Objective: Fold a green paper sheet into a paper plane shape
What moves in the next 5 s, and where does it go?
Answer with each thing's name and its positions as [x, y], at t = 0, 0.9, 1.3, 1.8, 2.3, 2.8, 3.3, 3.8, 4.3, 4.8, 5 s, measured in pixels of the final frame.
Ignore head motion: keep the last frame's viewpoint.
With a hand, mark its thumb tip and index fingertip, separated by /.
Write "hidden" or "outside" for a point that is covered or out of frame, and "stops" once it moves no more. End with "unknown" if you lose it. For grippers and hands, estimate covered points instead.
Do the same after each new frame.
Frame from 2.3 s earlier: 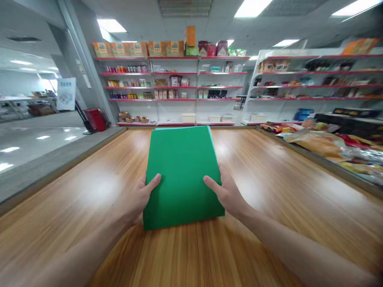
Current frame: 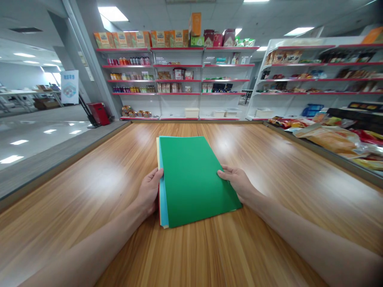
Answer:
green paper sheet: [191, 177] [196, 170] [196, 178] [203, 164] [205, 162] [200, 168] [203, 168] [195, 178] [218, 213] [214, 192] [211, 170]
stack of colored paper: [189, 180] [187, 189] [188, 190] [157, 188] [125, 186] [98, 184] stops
right hand: [217, 171]/[213, 167] [220, 168]/[218, 172] [218, 169]/[217, 175] [227, 164]/[227, 172] [228, 165]/[230, 174] [226, 169]/[227, 174] [231, 176]/[227, 173] [232, 235]/[206, 197] [232, 205]/[228, 195] [229, 187]/[228, 181] [225, 169]/[224, 165]

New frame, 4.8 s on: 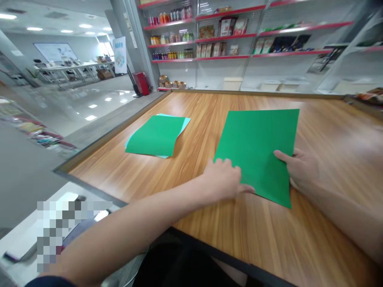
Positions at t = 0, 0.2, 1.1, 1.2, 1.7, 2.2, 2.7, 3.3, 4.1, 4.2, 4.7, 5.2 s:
green paper sheet: [259, 151] [257, 136] [274, 128] [273, 128] [273, 126] [262, 127] [247, 131] [254, 133] [257, 136] [258, 136] [264, 143] [263, 152]
left hand: [256, 189]/[244, 175] [234, 129]/[228, 117] [257, 151]/[263, 143] [251, 150]/[258, 143] [249, 144]/[253, 136] [243, 142]/[244, 134] [239, 138]/[236, 132] [255, 152]/[247, 140] [231, 135]/[228, 126] [218, 122]/[214, 115] [258, 158]/[252, 141] [248, 154]/[244, 138]
right hand: [274, 152]/[274, 148] [273, 136]/[273, 134] [294, 128]/[294, 124] [294, 131]/[296, 125] [292, 131]/[294, 126] [293, 131]/[288, 128] [286, 144]/[265, 133] [268, 138]/[261, 126] [268, 138]/[269, 127] [269, 137]/[270, 127] [264, 147]/[262, 133] [253, 152]/[251, 137]

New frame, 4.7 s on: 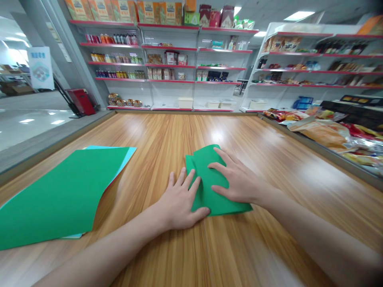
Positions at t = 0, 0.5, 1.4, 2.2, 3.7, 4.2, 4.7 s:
green paper sheet: [214, 183] [215, 194] [211, 194] [209, 193] [208, 196] [208, 195] hidden
left hand: [210, 211]/[202, 179] [198, 206]/[193, 174] [191, 206]/[195, 178] [186, 189]/[183, 168] [184, 187]/[184, 167] unknown
right hand: [214, 188]/[210, 168] [204, 195]/[201, 171] [209, 191]/[202, 176] [206, 193]/[198, 177] [203, 195]/[196, 180] [203, 194]/[196, 179] unknown

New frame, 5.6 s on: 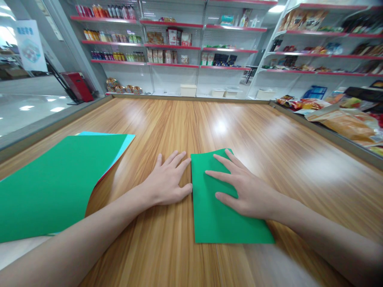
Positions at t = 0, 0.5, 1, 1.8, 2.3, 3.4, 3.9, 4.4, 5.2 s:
green paper sheet: hidden [224, 198] [224, 198] [224, 197] [224, 199] [230, 200] [234, 200] [240, 203] [223, 209]

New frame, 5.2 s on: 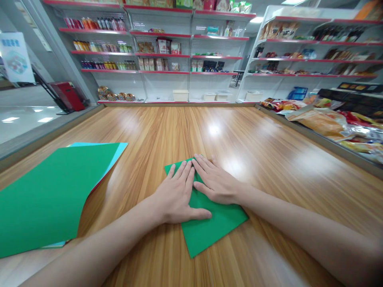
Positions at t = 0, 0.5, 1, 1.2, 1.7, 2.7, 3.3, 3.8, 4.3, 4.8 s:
green paper sheet: [201, 202] [204, 200] [208, 204] [210, 204] [207, 202] [204, 202] [215, 222] [208, 238] [197, 229] [190, 223]
left hand: [213, 216]/[198, 168] [213, 215]/[199, 168] [219, 222]/[208, 173] [221, 226]/[220, 183] unknown
right hand: [195, 186]/[191, 162] [208, 198]/[206, 169] [247, 227]/[233, 195] [239, 208]/[232, 182] [225, 179]/[226, 163] [202, 150]/[206, 143] [201, 180]/[214, 182] [194, 189]/[215, 185] [192, 182]/[212, 186] [193, 193]/[217, 190]

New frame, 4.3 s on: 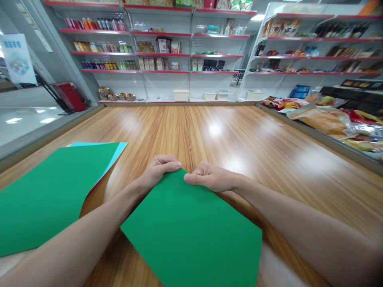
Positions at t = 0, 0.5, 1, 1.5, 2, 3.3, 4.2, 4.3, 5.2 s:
green paper sheet: [191, 231] [184, 225] [180, 219] [167, 204] [178, 187] [174, 143] [176, 138] [176, 134] [189, 136]
left hand: [182, 165]/[169, 173] [174, 165]/[160, 171] [167, 161]/[153, 167] [152, 152]/[141, 159] [153, 151]/[143, 160] [168, 154]/[171, 150] [186, 159]/[181, 179] [189, 161]/[185, 182] [196, 168]/[182, 182]
right hand: [186, 182]/[208, 186] [188, 193]/[213, 191] [192, 188]/[218, 188] [200, 182]/[223, 188] [208, 158]/[225, 168] [190, 162]/[204, 182] [184, 172]/[205, 194] [186, 170]/[206, 192] [198, 147]/[209, 172]

